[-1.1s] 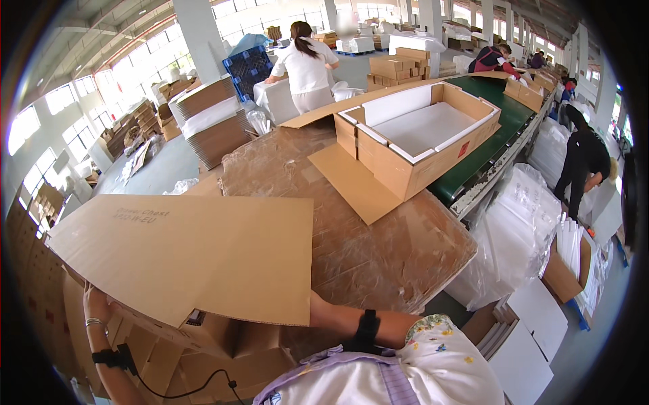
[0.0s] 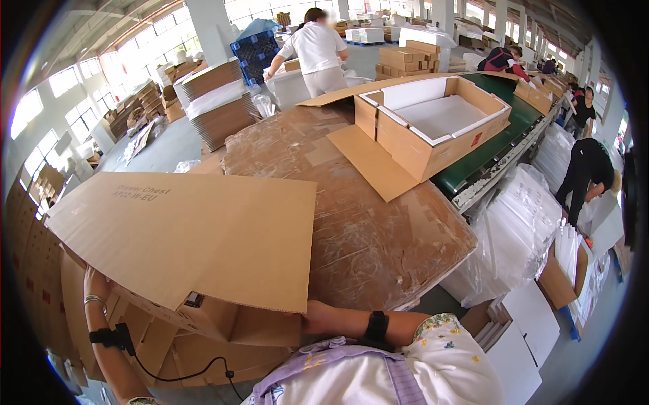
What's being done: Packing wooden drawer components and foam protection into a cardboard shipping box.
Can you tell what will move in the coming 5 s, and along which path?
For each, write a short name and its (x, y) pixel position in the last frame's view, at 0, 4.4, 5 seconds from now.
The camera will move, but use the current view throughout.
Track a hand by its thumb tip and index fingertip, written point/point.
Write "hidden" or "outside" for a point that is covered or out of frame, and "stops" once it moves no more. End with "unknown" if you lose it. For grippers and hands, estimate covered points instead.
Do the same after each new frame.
foam-lined cardboard shipping box: (188, 258) (279, 232) (297, 221)
white rectangular foam pad: hidden (259, 217) (286, 212)
left hand: (112, 283)/(107, 262) (222, 165)/(218, 156) (301, 229)/(300, 209)
right hand: (284, 310)/(274, 307) (394, 268)/(382, 261) (391, 261)/(377, 256)

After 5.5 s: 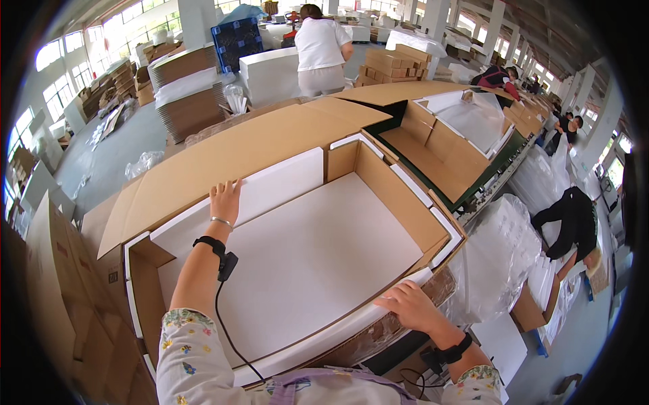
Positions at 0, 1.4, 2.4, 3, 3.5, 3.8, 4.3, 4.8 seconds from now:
foam-lined cardboard shipping box: (289, 258) (279, 247) (272, 234) stops
white rectangular foam pad: (248, 197) (244, 178) stops
white panel with notch: hidden (504, 344) (504, 344) (501, 338) (492, 340) (502, 339) (494, 368) (461, 393)
plain white panel: hidden (479, 389) (479, 389) (479, 389) (475, 381) (478, 384) (463, 393) (471, 392)
left hand: (234, 193)/(240, 180) (136, 320)/(121, 300) (447, 336)/(442, 338) (466, 330)/(463, 326) (468, 318)/(461, 315) (489, 322)/(486, 319) (457, 370)/(460, 364) (416, 388)/(413, 384)
right hand: (394, 305)/(378, 300) (369, 293)/(359, 287) outside (438, 396)/(433, 398) (436, 399)/(430, 401) (437, 404)/(434, 404) (423, 402)/(422, 401) (422, 403)/(419, 401)

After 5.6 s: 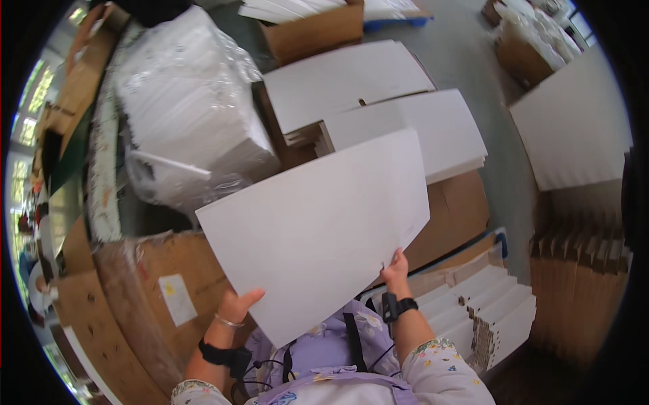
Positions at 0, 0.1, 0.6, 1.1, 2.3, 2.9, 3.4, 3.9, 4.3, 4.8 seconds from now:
white panel with notch: (319, 228) (307, 257) (155, 391) outside (117, 375) (107, 355) stops
plain white panel: (319, 225) (307, 246) (166, 348) outside hidden hidden hidden hidden hidden hidden
long white foam strip: hidden hidden hidden hidden hidden hidden hidden (184, 118) (135, 86) (27, 225)
long white foam strip: hidden hidden hidden hidden hidden hidden hidden (186, 121) (137, 90) (32, 231)
left hand: (257, 291)/(252, 274) (241, 330)/(233, 310) outside outside (168, 396)/(148, 385) outside/(162, 393) unknown
right hand: (399, 246)/(387, 240) (389, 256)/(376, 250) (280, 308)/(256, 299) (98, 392)/(99, 385) (124, 390)/(123, 385) (190, 156)/(191, 150) (186, 115)/(181, 110) (193, 121)/(190, 115) (150, 86)/(151, 81) unknown

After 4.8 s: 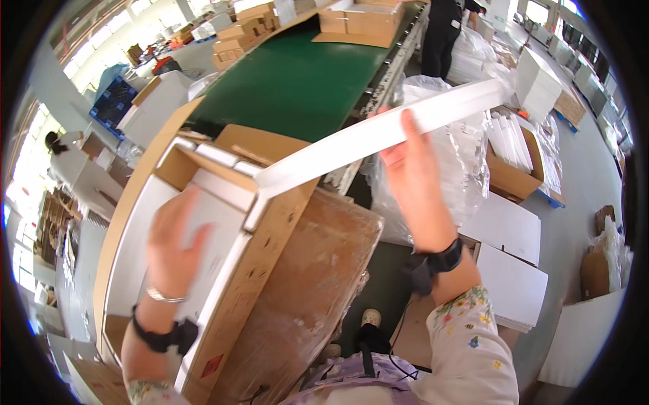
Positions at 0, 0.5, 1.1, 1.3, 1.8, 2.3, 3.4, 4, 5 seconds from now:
long white foam strip: (380, 128) (155, 264) hidden hidden hidden hidden hidden (167, 299) (167, 299)
long white foam strip: (383, 140) (160, 268) hidden hidden hidden hidden hidden (173, 302) (173, 302)
white wooden slat with holes: hidden hidden (426, 394) (426, 394) (426, 394) (429, 404) (433, 399) outside (154, 361)
white wooden slat with holes: hidden hidden (424, 402) (424, 402) (424, 402) outside (436, 398) (290, 404) (160, 360)
white wooden slat with holes: hidden hidden outside outside outside outside outside (404, 402) (219, 187)
white wooden slat with holes: hidden hidden hidden hidden hidden outside outside (400, 400) (207, 197)
left hand: (200, 232)/(190, 200) (151, 297)/(143, 284) (222, 241)/(220, 223) (399, 354)/(401, 345) (415, 389)/(417, 382) outside/(425, 403) (431, 401)/(434, 395) outside (157, 360)/(153, 363)
right hand: (404, 113)/(399, 110) (276, 301)/(277, 301) outside outside outside outside outside (404, 393)/(404, 384) (224, 190)/(231, 178)

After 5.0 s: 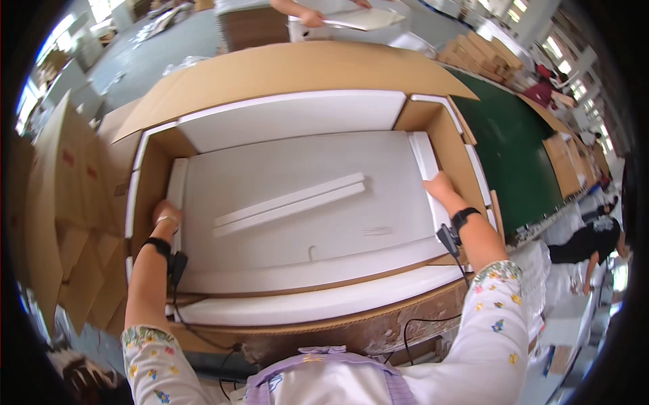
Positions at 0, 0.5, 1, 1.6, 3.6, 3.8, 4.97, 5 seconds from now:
long white foam strip: (290, 198) (290, 198) (290, 198) (290, 198) (181, 204) (182, 200) (175, 221) (175, 222)
long white foam strip: (292, 209) (292, 209) (292, 209) (292, 209) (344, 178) (343, 177) (436, 190) (432, 190)
white wooden slat with holes: (180, 210) (170, 218) (256, 272) (263, 275) (254, 272) stops
white wooden slat with holes: (426, 184) (417, 182) (375, 245) (375, 257) stops
left hand: (180, 211)/(171, 207) (163, 215)/(156, 205) (242, 288)/(248, 265) (260, 287)/(264, 265) (184, 227)/(180, 220) (184, 220)/(182, 220) (173, 226)/(169, 216) (176, 226)/(172, 215)
right hand: (427, 185)/(436, 183) (426, 181)/(433, 175) (403, 259)/(402, 243) (401, 269)/(403, 253) (374, 198)/(379, 192) (372, 195)/(371, 185) (440, 207)/(447, 200) (443, 207)/(449, 199)

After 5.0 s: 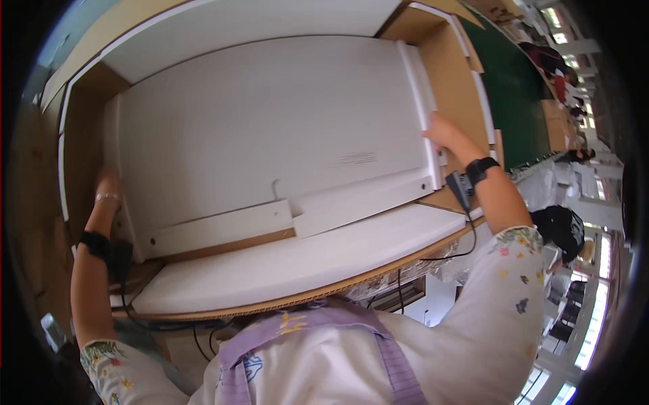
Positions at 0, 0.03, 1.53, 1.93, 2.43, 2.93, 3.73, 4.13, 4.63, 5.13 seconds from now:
foam-lined cardboard shipping box: (274, 152) (274, 152) (274, 149) (222, 131) (151, 182) (124, 184) stops
cardboard box with printed lid: (17, 206) (17, 206) (17, 206) (17, 206) (17, 206) (17, 206) (32, 271) (26, 252) (60, 187) (74, 183)
long white foam strip: (120, 177) (120, 178) (102, 194) (102, 194) hidden hidden hidden hidden hidden hidden
left hand: (119, 184)/(114, 173) (122, 182)/(116, 171) (96, 268)/(70, 239) (107, 208)/(85, 179) (105, 186)/(92, 167) (85, 337)/(87, 339) (74, 326)/(75, 325) (69, 314)/(69, 310) (103, 342)/(104, 334) (49, 290)/(39, 283)
right hand: (425, 132)/(433, 125) (429, 133)/(436, 125) (401, 255)/(404, 240) (411, 203)/(416, 192) (266, 252)/(269, 235) (242, 262)/(244, 251) (132, 297)/(130, 290) (90, 322)/(90, 314) (89, 272)/(91, 266) (112, 267)/(110, 252)

